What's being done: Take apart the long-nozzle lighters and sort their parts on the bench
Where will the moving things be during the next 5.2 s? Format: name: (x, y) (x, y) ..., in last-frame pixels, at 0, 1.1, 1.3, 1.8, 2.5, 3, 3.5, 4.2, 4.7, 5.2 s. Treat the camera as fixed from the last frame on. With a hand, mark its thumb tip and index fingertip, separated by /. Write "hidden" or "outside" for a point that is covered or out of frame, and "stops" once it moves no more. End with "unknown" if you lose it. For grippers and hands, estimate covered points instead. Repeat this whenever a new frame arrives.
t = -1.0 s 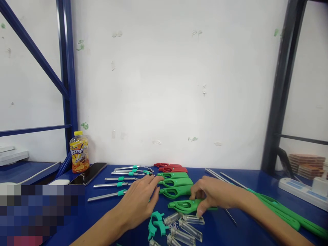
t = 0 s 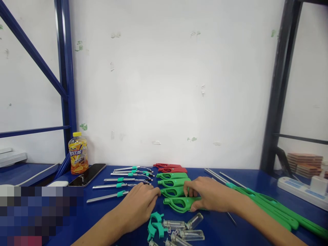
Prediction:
green long-nozzle lighter: (251, 195) (251, 195) (251, 195) (251, 195) (251, 195) (251, 195) (245, 191) (229, 181) (207, 176) (189, 176)
left hand: (156, 196)/(159, 201) (157, 196)/(158, 204) (157, 197)/(158, 204) (158, 196)/(158, 204) (160, 201)/(162, 208) (159, 199)/(155, 209) (159, 200)/(155, 210) (160, 190)/(165, 173) (162, 190)/(163, 189) (155, 177)/(156, 179)
right hand: (193, 214)/(188, 197) (195, 206)/(194, 208) (196, 206)/(195, 209) (190, 214)/(193, 211) (184, 226)/(191, 229) (210, 171)/(212, 174) unknown

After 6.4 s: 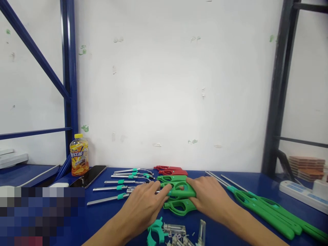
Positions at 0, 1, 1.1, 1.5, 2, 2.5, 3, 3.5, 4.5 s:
left hand: (164, 198)/(171, 187) (167, 196)/(161, 209) (167, 197)/(162, 209) (163, 195)/(164, 197) (162, 195)/(166, 194) (165, 194)/(169, 193) (165, 193)/(165, 197) (166, 192)/(162, 198) (164, 193)/(159, 200)
right hand: (192, 193)/(191, 192) (196, 185)/(191, 188) (195, 186)/(191, 187) (181, 195)/(181, 181) (186, 191)/(182, 185) (184, 194)/(183, 189) (184, 195)/(183, 191) (182, 195)/(181, 190) (179, 199)/(185, 197)

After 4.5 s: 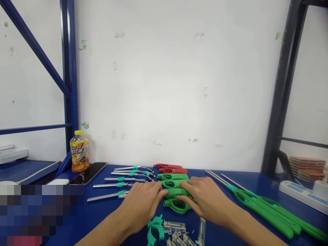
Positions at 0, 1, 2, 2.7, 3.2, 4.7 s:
right hand: (179, 197)/(185, 195) (181, 195)/(185, 194) (179, 197)/(183, 195) (178, 196)/(184, 196) (178, 196)/(183, 196) (180, 187)/(186, 192)

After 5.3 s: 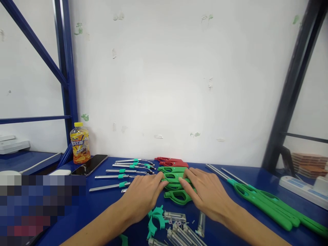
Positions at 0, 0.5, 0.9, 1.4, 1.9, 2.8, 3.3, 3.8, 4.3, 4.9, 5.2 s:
green long-nozzle lighter: (173, 179) (173, 179) (172, 178) (172, 179) (172, 179) (170, 173) (172, 176) (170, 177) (170, 181) stops
small screwdriver with red and purple handle: hidden hidden hidden hidden hidden (226, 203) (226, 203) (224, 198) (206, 157) (201, 160) (201, 159)
left hand: (166, 182)/(162, 186) (165, 183)/(161, 186) (166, 185)/(162, 190) (165, 182)/(161, 186) (165, 180)/(162, 184) (157, 172)/(153, 182) (164, 183)/(158, 183) (163, 184)/(157, 183) (163, 187)/(156, 188) stops
right hand: (180, 180)/(186, 184) (180, 180)/(187, 186) (180, 180)/(187, 188) (180, 178)/(186, 185) (184, 172)/(186, 178) (188, 160)/(198, 180) (196, 152)/(190, 176) (209, 181)/(212, 181) (204, 147)/(207, 146) (199, 153)/(201, 150) (200, 152)/(203, 151)

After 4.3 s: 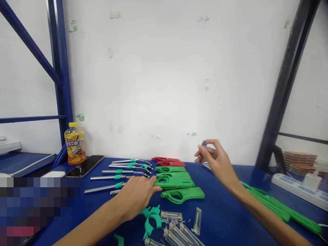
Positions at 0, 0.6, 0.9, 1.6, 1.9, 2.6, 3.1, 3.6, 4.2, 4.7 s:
small screwdriver with red and purple handle: (201, 156) (196, 159) (197, 159) (196, 160) (197, 160) (195, 162) (197, 162) (196, 163) stops
right hand: (200, 147)/(203, 145) (195, 152)/(198, 149) (196, 151)/(199, 150) (193, 155)/(199, 151) (194, 153)/(199, 149) (196, 151)/(194, 150) (199, 148)/(196, 147) (197, 149)/(195, 149) (198, 148)/(194, 146) (197, 150)/(191, 148)

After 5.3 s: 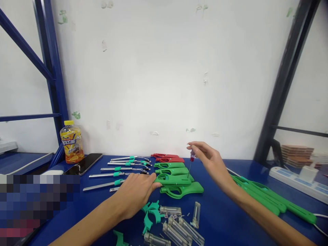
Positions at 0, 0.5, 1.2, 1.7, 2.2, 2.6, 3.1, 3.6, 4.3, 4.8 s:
right hand: (193, 147)/(188, 146) (193, 148)/(189, 145) (191, 149)/(188, 148) (191, 149)/(188, 148) (192, 148)/(189, 147) (192, 149)/(187, 148) (187, 154)/(184, 153) (190, 152)/(186, 148) (193, 150)/(188, 147) (186, 164)/(181, 163)

